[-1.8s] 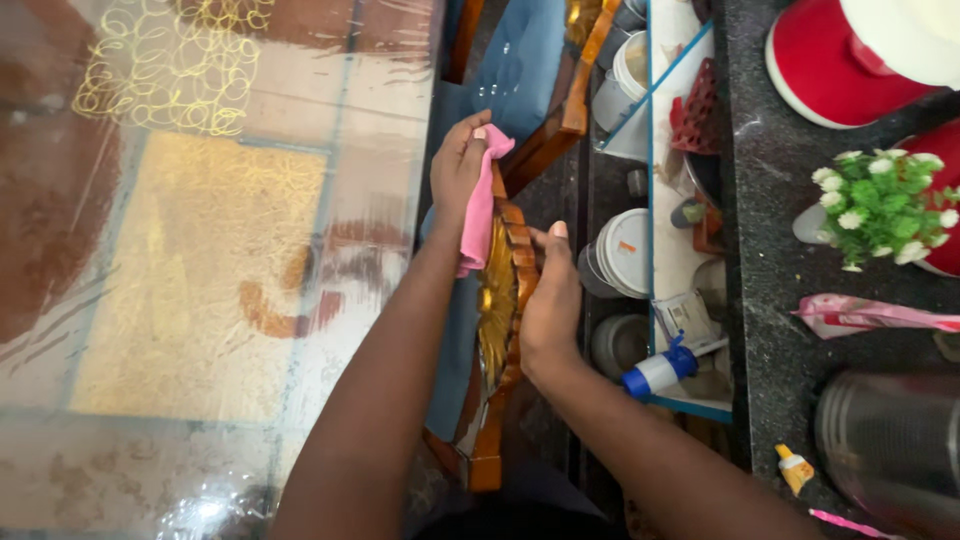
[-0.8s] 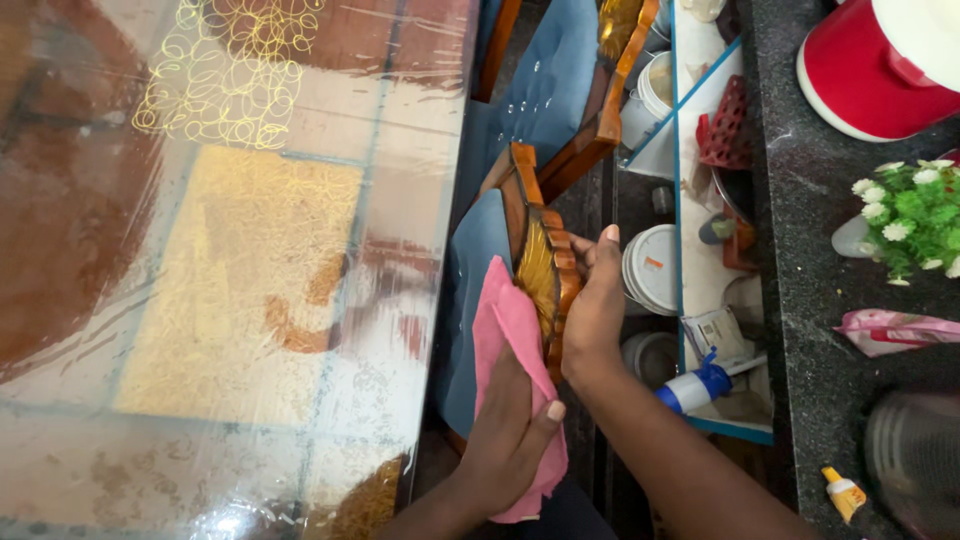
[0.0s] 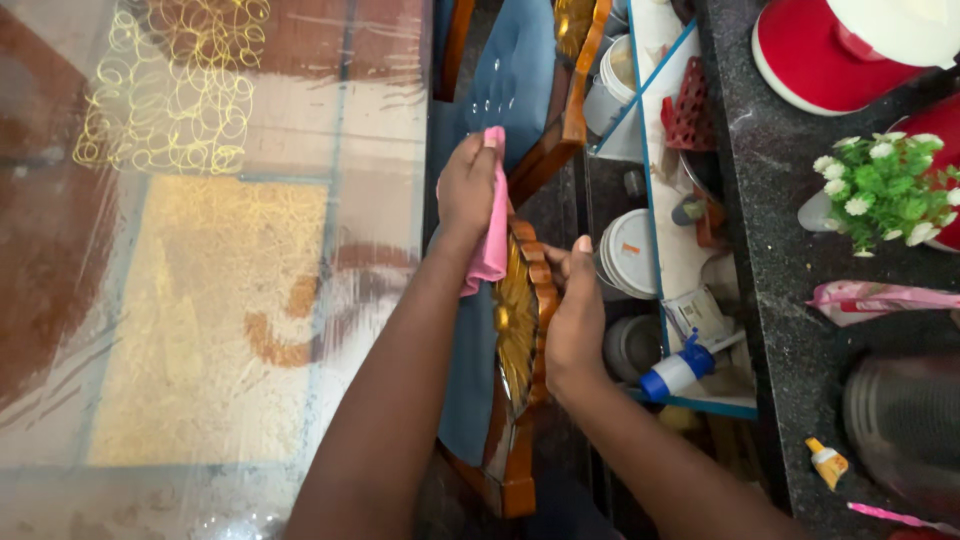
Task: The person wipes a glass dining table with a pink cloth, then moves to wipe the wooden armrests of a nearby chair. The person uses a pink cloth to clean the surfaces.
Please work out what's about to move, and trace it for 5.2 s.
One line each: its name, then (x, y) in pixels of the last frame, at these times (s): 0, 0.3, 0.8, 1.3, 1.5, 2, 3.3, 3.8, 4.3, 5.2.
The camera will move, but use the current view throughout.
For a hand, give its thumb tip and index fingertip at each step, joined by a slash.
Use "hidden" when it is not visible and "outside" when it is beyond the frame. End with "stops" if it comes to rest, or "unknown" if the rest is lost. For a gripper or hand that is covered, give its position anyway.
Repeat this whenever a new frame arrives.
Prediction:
pink cloth: (489, 218) (479, 207) (493, 360) (495, 215) (495, 251) (500, 288) (477, 427) (627, 396) (534, 307) (627, 139)
wooden chair with blue cushions: (519, 322) (522, 324) (518, 291) (519, 324) (511, 320) (499, 341) (479, 290) (447, 300) (465, 305) (402, 351)
left hand: (489, 144)/(494, 155) (496, 152)/(471, 116) (533, 397)/(512, 333) (506, 184)/(513, 174) (511, 160)/(519, 195) (571, 273)/(559, 277) outside/(602, 525) (541, 321)/(518, 259) (553, 354)/(513, 268) (502, 214)/(500, 228)
right hand: (588, 242)/(526, 244) (587, 245)/(530, 247) (596, 243)/(525, 242) (593, 244)/(529, 244) (593, 244)/(525, 244) (628, 266)/(593, 240) (541, 429)/(520, 436) (703, 382)/(683, 354) (565, 334)/(504, 307) (635, 153)/(634, 165)

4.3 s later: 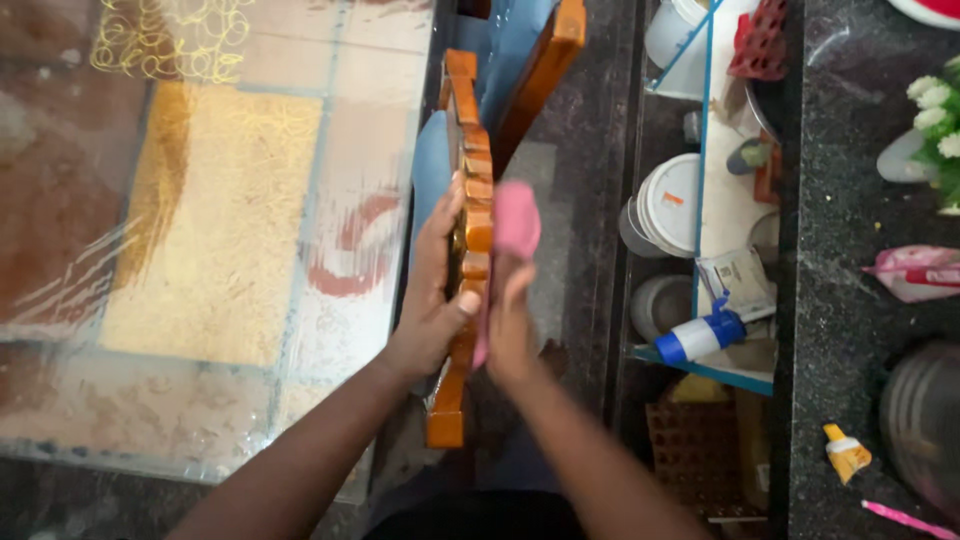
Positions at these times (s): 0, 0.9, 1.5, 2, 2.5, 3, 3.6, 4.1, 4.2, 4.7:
pink cloth: (510, 247) (630, 46) outside outside outside outside outside outside outside outside
wooden chair with blue cushions: (471, 247) (404, 288) (404, 288) hidden hidden hidden hidden hidden hidden hidden
left hand: (476, 292)/(454, 192) (416, 118)/(447, 145) outside outside outside outside outside outside outside outside
right hand: (537, 280)/(481, 246) (636, 63)/(637, 81) outside outside outside outside outside outside outside outside

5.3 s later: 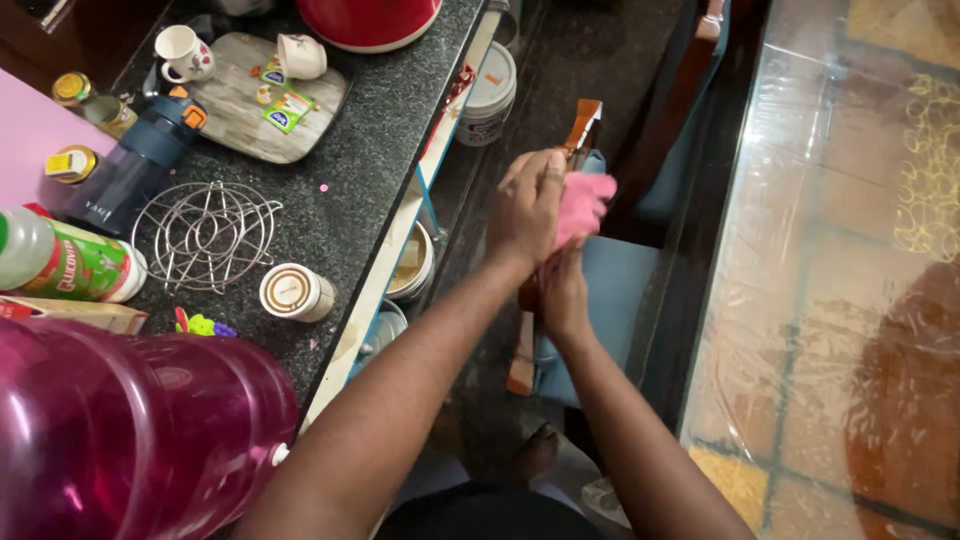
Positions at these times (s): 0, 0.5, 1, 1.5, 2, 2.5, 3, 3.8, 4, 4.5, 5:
pink cloth: (579, 207) (583, 203) (567, 227) (584, 153) (558, 242) (592, 148) (572, 216) (545, 336) (543, 280) (601, 80) (559, 141)
wooden chair with blue cushions: (552, 262) (556, 260) (556, 264) (548, 263) (551, 252) (546, 266) (549, 252) (547, 236) (545, 239) (538, 251) (544, 251)
left hand: (555, 159)/(561, 156) (564, 161)/(565, 153) (554, 160)/(561, 152) (565, 169)/(564, 148) (555, 164)/(565, 150) (555, 169)/(556, 147) (548, 166)/(556, 144) (546, 170)/(558, 148) (545, 168)/(558, 148) (542, 168)/(560, 149) (520, 170)/(509, 137)
right hand: (581, 240)/(549, 246) (559, 247)/(563, 212) (573, 253)/(567, 213) (564, 201)/(553, 176) (545, 273)/(548, 234) (572, 176)/(564, 154) (563, 246)/(548, 219) (536, 365)/(520, 365) (545, 285)/(523, 287) (567, 92)/(565, 120) (569, 137)/(552, 154)

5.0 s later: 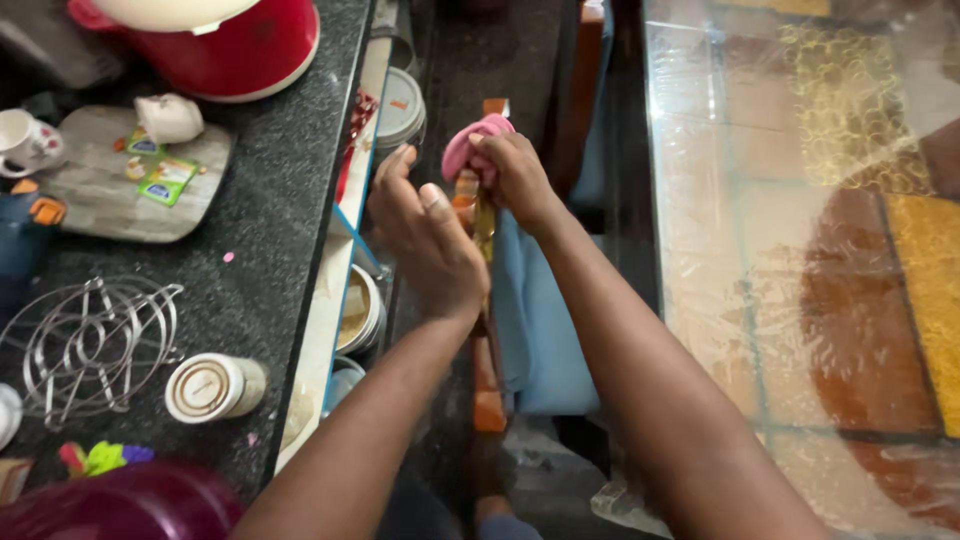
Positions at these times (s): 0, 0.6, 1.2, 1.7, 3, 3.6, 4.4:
pink cloth: (471, 145) (479, 287) (499, 360) (516, 172) (484, 433) (505, 405) hidden
wooden chair with blue cushions: (487, 262) (485, 224) (484, 260) (487, 277) (478, 259) (480, 259) (475, 247)
left hand: (427, 187)/(408, 152) (418, 145)/(465, 156) (469, 174)/(487, 169) (476, 176)/(471, 144) (459, 173)/(474, 154) (462, 175)/(475, 153) (593, 364)/(554, 354)
right hand: (480, 139)/(466, 161) (460, 355)/(453, 327) (494, 368)/(489, 379) (509, 80)/(484, 105) (535, 384)/(474, 397) (545, 357)/(481, 353) (526, 363)/(508, 345)

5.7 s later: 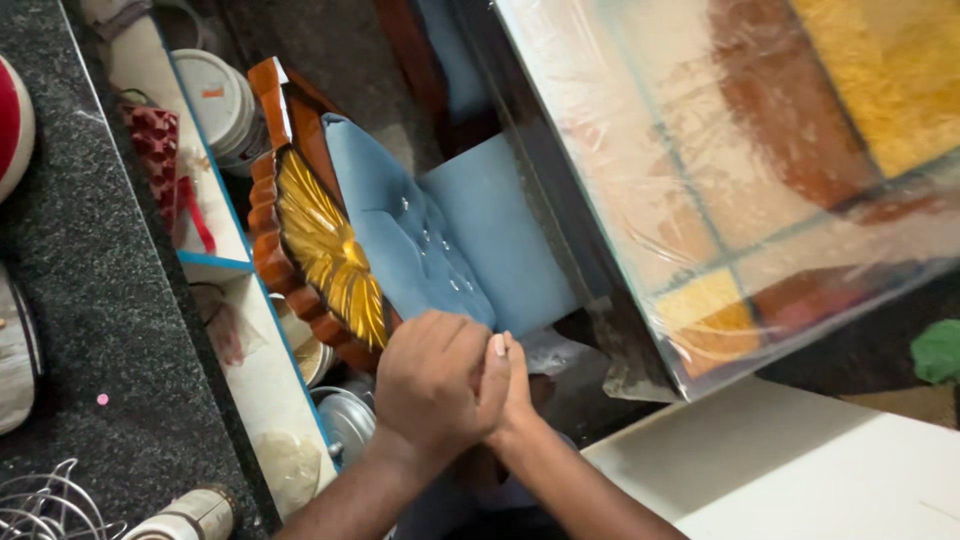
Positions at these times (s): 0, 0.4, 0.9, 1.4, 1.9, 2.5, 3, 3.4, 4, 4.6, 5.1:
pink cloth: hidden hidden hidden (442, 441) (651, 248) (632, 86) (507, 21) (303, 90) (377, 127) (390, 152) (410, 184)
wooden chair with blue cushions: (338, 255) (341, 255) (339, 252) (345, 239) (345, 239) (345, 239) (345, 239) (357, 275) (376, 292) (355, 243) (378, 220)
left hand: (502, 344)/(484, 351) (501, 380)/(488, 373) (506, 372)/(480, 367) (491, 334)/(499, 359) (570, 298)/(559, 266) outside (449, 4)/outside (223, 99)/(185, 114) (315, 55)/(273, 79) outside (328, 14)/(289, 49)
right hand: (508, 328)/(459, 333) (501, 352)/(443, 359) (493, 314)/(463, 311) (476, 376)/(446, 379) (705, 205)/(645, 187) (580, 73)/(538, 62) (468, 95)/(434, 73) (243, 147)/(262, 62) (338, 130)/(324, 134) (298, 124)/(297, 138) (381, 192)/(370, 196)

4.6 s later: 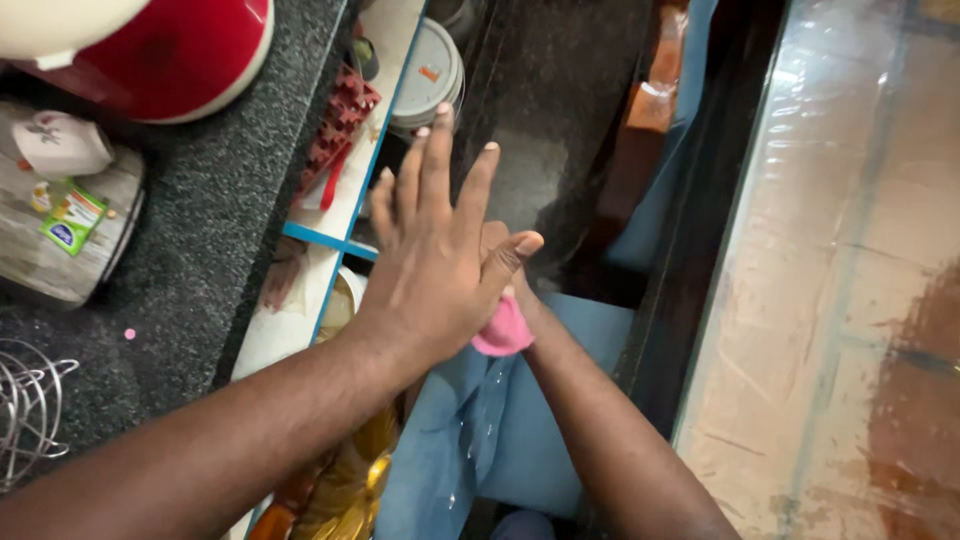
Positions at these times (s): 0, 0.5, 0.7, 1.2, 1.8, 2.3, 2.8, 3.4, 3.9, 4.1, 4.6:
pink cloth: (502, 327) (514, 295) (533, 307) (517, 274) (518, 316) (532, 288) (507, 249) (489, 260) (496, 263) (500, 255) (531, 246)
wooden chair with blue cushions: (382, 457) (429, 421) (431, 420) (392, 438) (388, 453) (394, 443) (375, 460) (421, 406) (441, 393) (419, 417) (396, 437)
left hand: (533, 239)/(483, 144) (534, 241)/(475, 229) (538, 229)/(476, 225) (537, 214)/(485, 172) (544, 243)/(479, 155) (541, 223)/(470, 157) (545, 232)/(469, 163) (536, 228)/(472, 166) (535, 225)/(464, 172) (536, 223)/(465, 178) (529, 212)/(486, 145)
right hand: (443, 245)/(435, 248) (484, 283)/(474, 276) (491, 284)/(482, 274) (473, 267)/(460, 250) (475, 272)/(464, 250) (510, 292)/(498, 279) (482, 263)/(467, 261) (483, 260)/(477, 257) (495, 260)/(494, 262) (495, 265)/(493, 269) (455, 254)/(454, 231)

